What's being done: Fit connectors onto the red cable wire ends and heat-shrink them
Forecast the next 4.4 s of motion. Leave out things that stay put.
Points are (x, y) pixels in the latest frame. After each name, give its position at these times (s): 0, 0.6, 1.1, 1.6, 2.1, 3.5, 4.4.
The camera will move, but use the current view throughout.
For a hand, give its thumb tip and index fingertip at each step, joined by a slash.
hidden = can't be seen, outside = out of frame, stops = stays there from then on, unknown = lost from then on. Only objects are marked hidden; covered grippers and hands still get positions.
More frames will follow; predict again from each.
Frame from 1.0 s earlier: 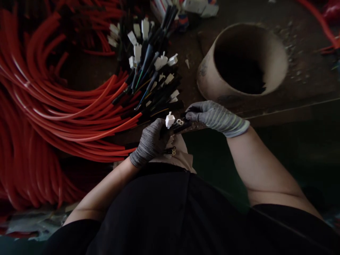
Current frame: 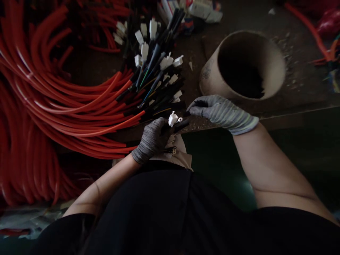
red cable with white connector and ring terminals: (172, 121) (173, 120) (160, 77) stops
red cable with white connector and ring terminals: hidden hidden hidden (167, 141) (165, 123) (164, 125) (164, 126)
handful of black heat-shrink sleeves: (199, 104) (204, 111) (208, 116) (192, 138) (191, 121) (189, 113) (187, 108)
left hand: (173, 127)/(168, 131) (172, 128)/(169, 124) (154, 139)/(152, 136) (165, 138)/(163, 133) (161, 125)/(159, 124) (161, 127)/(160, 125) (162, 127)/(161, 127)

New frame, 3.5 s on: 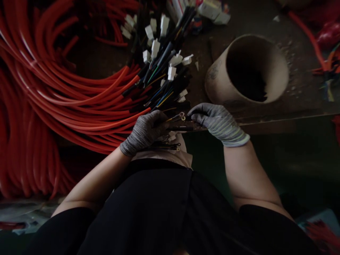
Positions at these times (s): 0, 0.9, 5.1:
right hand: (191, 114)/(188, 114) (183, 112)/(182, 114) (192, 115)/(190, 106)

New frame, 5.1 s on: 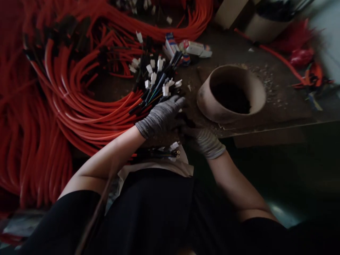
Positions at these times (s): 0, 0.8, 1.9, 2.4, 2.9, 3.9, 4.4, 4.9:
red cable with white connector and ring terminals: hidden (174, 124) (172, 130) (172, 132) (174, 134) (174, 133) (168, 109) (169, 110)
handful of black heat-shrink sleeves: hidden (196, 133) (193, 129) (193, 128) (185, 129) (184, 126) (203, 117) (193, 136)
right hand: (185, 125)/(183, 118) (190, 135)/(190, 133) (185, 135)/(185, 133) (184, 136)/(184, 136) (177, 139)/(176, 133) (173, 131)/(178, 132) (195, 115)/(196, 117) (183, 139)/(184, 139)

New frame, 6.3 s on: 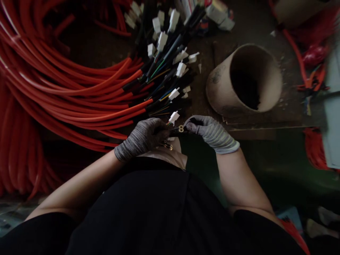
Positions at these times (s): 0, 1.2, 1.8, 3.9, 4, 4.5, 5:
handful of black heat-shrink sleeves: (195, 122) (189, 124) (189, 118) (192, 127) (194, 124) hidden hidden
right hand: (185, 124)/(185, 126) (177, 130)/(177, 128) (181, 122)/(180, 123) (192, 124)/(190, 122) (190, 127)/(190, 126) (186, 126)/(183, 125) (189, 125)/(188, 125)

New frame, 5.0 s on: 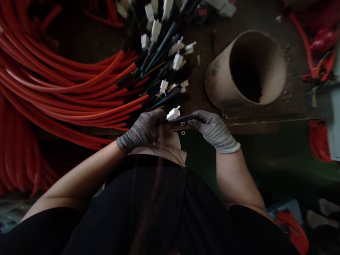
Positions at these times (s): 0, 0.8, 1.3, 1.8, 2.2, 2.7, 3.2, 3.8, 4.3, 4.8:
red cable with white connector and ring terminals: (173, 115) (170, 115) (169, 111) (168, 108) stops
right hand: (185, 120)/(184, 120) (216, 105)/(206, 110) (186, 117)/(186, 115) (172, 120)/(172, 117) (188, 116)/(188, 117) (184, 114)/(182, 116) (184, 113)/(185, 114) (180, 116)/(178, 114) stops

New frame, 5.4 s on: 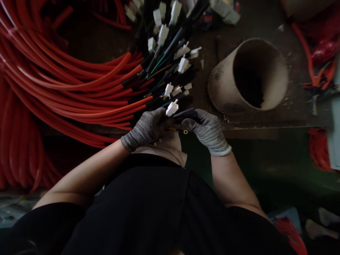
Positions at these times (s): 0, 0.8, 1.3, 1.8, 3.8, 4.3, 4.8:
red cable with white connector and ring terminals: (172, 110) (171, 104) (172, 105) (173, 107) (176, 103) (177, 105) (185, 113)
left hand: (171, 120)/(168, 122) (173, 120)/(165, 121) (171, 120)/(166, 121) (171, 122)/(167, 122) (146, 131)/(147, 117) (156, 123)/(155, 117) (163, 127)/(164, 121)
right hand: (182, 120)/(181, 119) (190, 123)/(189, 123) (194, 121)/(192, 123) (195, 121)/(194, 125) (180, 93)/(180, 102) (235, 78)/(233, 70) unknown

